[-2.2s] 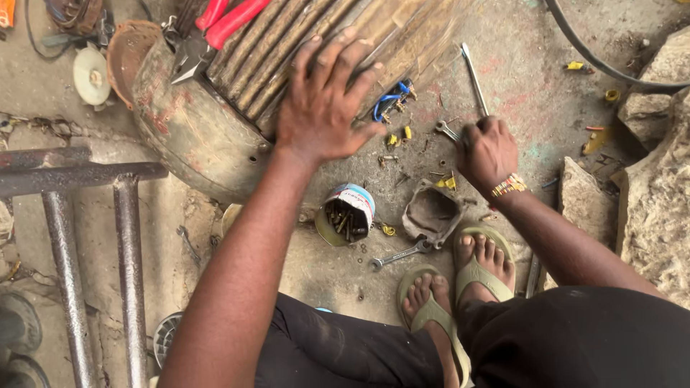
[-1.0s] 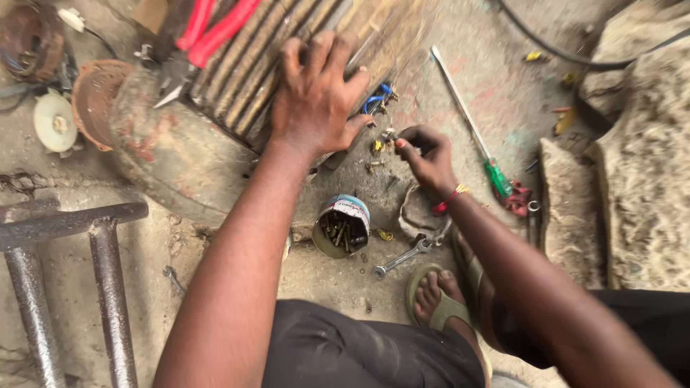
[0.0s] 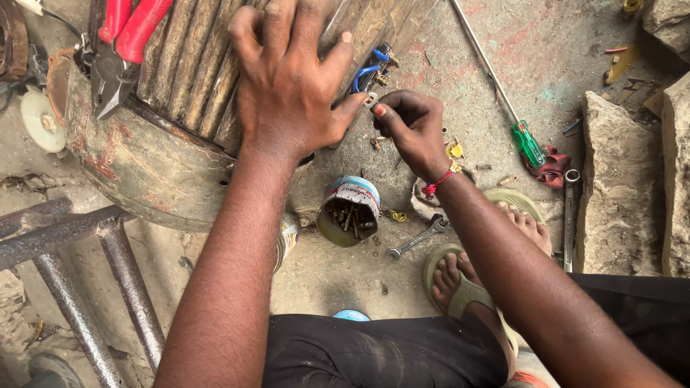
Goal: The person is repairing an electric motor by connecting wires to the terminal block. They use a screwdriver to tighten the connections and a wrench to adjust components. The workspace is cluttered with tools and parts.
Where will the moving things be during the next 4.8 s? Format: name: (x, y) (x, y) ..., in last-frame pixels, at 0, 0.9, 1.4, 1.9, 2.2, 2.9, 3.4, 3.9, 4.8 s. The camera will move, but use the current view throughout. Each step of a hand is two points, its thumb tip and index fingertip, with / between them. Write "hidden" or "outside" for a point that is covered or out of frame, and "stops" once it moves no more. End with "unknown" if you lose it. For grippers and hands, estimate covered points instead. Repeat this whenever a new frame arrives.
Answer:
small silver open-end wrench: (382, 110) (389, 117) (381, 103) (360, 131) (381, 114) (367, 120) (386, 110) (381, 108) (386, 100)
right hand: (377, 108)/(377, 115) (382, 117)/(378, 125) (376, 102)/(378, 110) (369, 120)/(364, 142) (377, 111)/(375, 122) (370, 109)/(363, 128) (381, 110)/(381, 119) (372, 103)/(376, 117) (379, 98)/(384, 101)

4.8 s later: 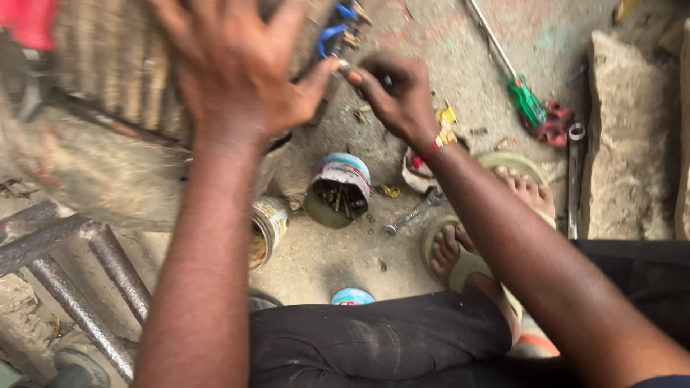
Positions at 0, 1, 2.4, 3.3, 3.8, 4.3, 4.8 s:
small silver open-end wrench: (361, 77) (354, 92) (322, 104) (395, 44) (377, 37) (379, 44) (376, 30)
left hand: (316, 64)/(289, 1) (301, 61)/(282, 7) (301, 66)/(277, 38) (308, 62)/(276, 24) (303, 61)/(272, 27) (300, 60)/(267, 21) (299, 58)/(270, 19)
right hand: (353, 74)/(359, 78) (355, 84)/(346, 107) (334, 76)/(325, 106) (379, 38)/(381, 43) (360, 29)/(371, 43) (368, 41)/(367, 50) (362, 28)/(368, 29)

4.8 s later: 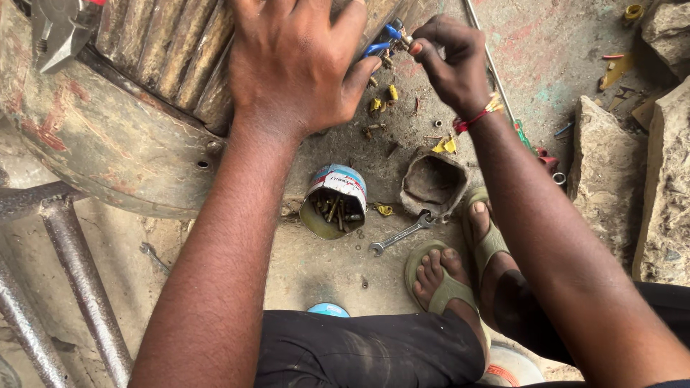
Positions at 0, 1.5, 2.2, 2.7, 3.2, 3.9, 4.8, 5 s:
small silver open-end wrench: (424, 48) (417, 34) (398, 69) (434, 51) (416, 37) (439, 38) (378, 80) (416, 62)
left hand: (360, 58)/(348, 11) (358, 59)/(341, 23) (354, 60)/(339, 28) (351, 58)/(337, 19) (352, 53)/(334, 21) (353, 54)/(336, 18) (350, 49)/(331, 18) (352, 49)/(331, 16)
right hand: (411, 43)/(414, 46) (415, 41)/(419, 38) (396, 58)/(393, 75) (418, 47)/(420, 49) (400, 38)/(410, 39) (426, 38)/(432, 39) (390, 67)/(385, 73) (414, 54)/(413, 58)

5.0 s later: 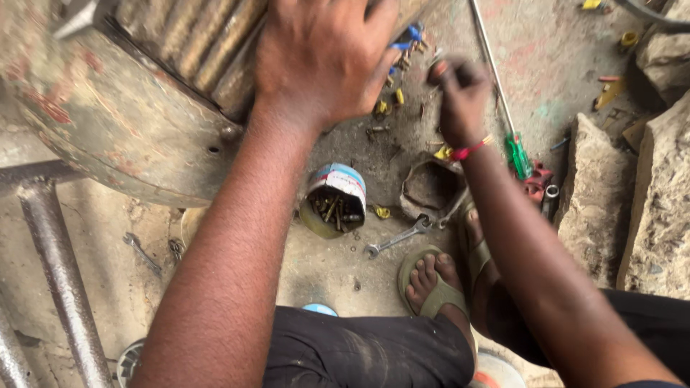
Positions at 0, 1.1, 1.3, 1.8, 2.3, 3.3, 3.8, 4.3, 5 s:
small silver open-end wrench: (439, 66) (436, 61) (476, 48) (466, 28) (435, 34) (439, 66) (487, 44) (464, 46) (448, 57)
left hand: (387, 46)/(373, 10) (383, 58)/(383, 17) (382, 58)/(382, 19) (390, 50)/(384, 22) (392, 41)/(367, 27) (403, 42)/(377, 19) (406, 43)/(390, 11) (403, 45)/(397, 9) (400, 47)/(397, 8)
right hand: (438, 57)/(435, 62) (433, 63)/(428, 69) (459, 43)/(461, 47) (457, 38)/(475, 28) (434, 38)/(431, 41) (427, 40)/(432, 37) (483, 53)/(479, 33) (457, 37)/(451, 42) (453, 39)/(437, 52)

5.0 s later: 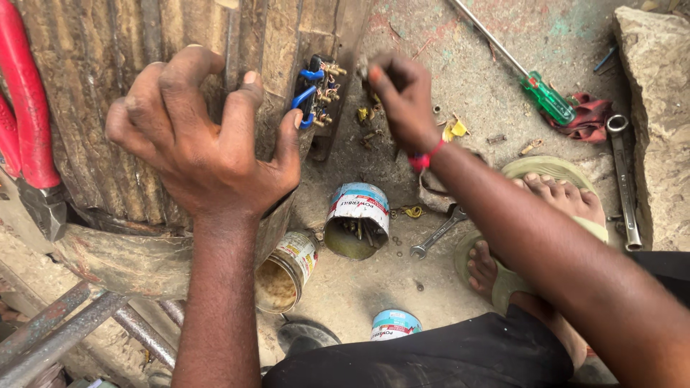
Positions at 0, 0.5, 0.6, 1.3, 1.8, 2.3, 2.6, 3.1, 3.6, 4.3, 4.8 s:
small silver open-end wrench: (372, 78) (379, 124) (373, 125) (387, 114) (361, 135) (350, 138) (388, 98) (380, 72) (376, 94) (383, 93) (388, 92)
left hand: (271, 127)/(246, 105) (273, 122)/(244, 108) (273, 123)/(246, 111) (265, 129)/(239, 108) (264, 122)/(239, 101) (265, 125)/(233, 95) (261, 126)/(235, 101) (261, 127)/(239, 105) stops
right hand: (364, 63)/(363, 77) (337, 134)/(331, 88) (337, 135)/(331, 87) (364, 112)/(361, 79) (324, 96)/(330, 91) (331, 98)/(335, 99) (339, 88)/(338, 84) (333, 92)/(334, 95) (332, 95)/(336, 86) (338, 94)/(335, 81) (334, 81)/(339, 87)

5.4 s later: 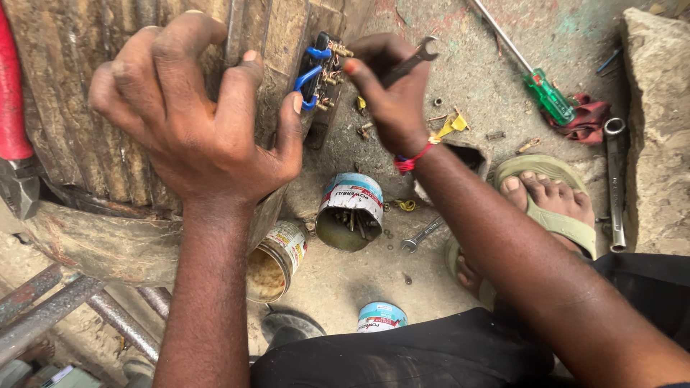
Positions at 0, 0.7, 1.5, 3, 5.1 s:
small silver open-end wrench: (403, 69) (376, 80) (325, 137) (353, 128) hidden
left hand: (268, 109)/(247, 84) (271, 107)/(244, 84) (264, 112)/(235, 84) (259, 116)/(236, 93) unknown
right hand: (345, 65)/(353, 62) (366, 76)/(368, 80) (341, 132)/(328, 155) (334, 85)/(341, 79) unknown

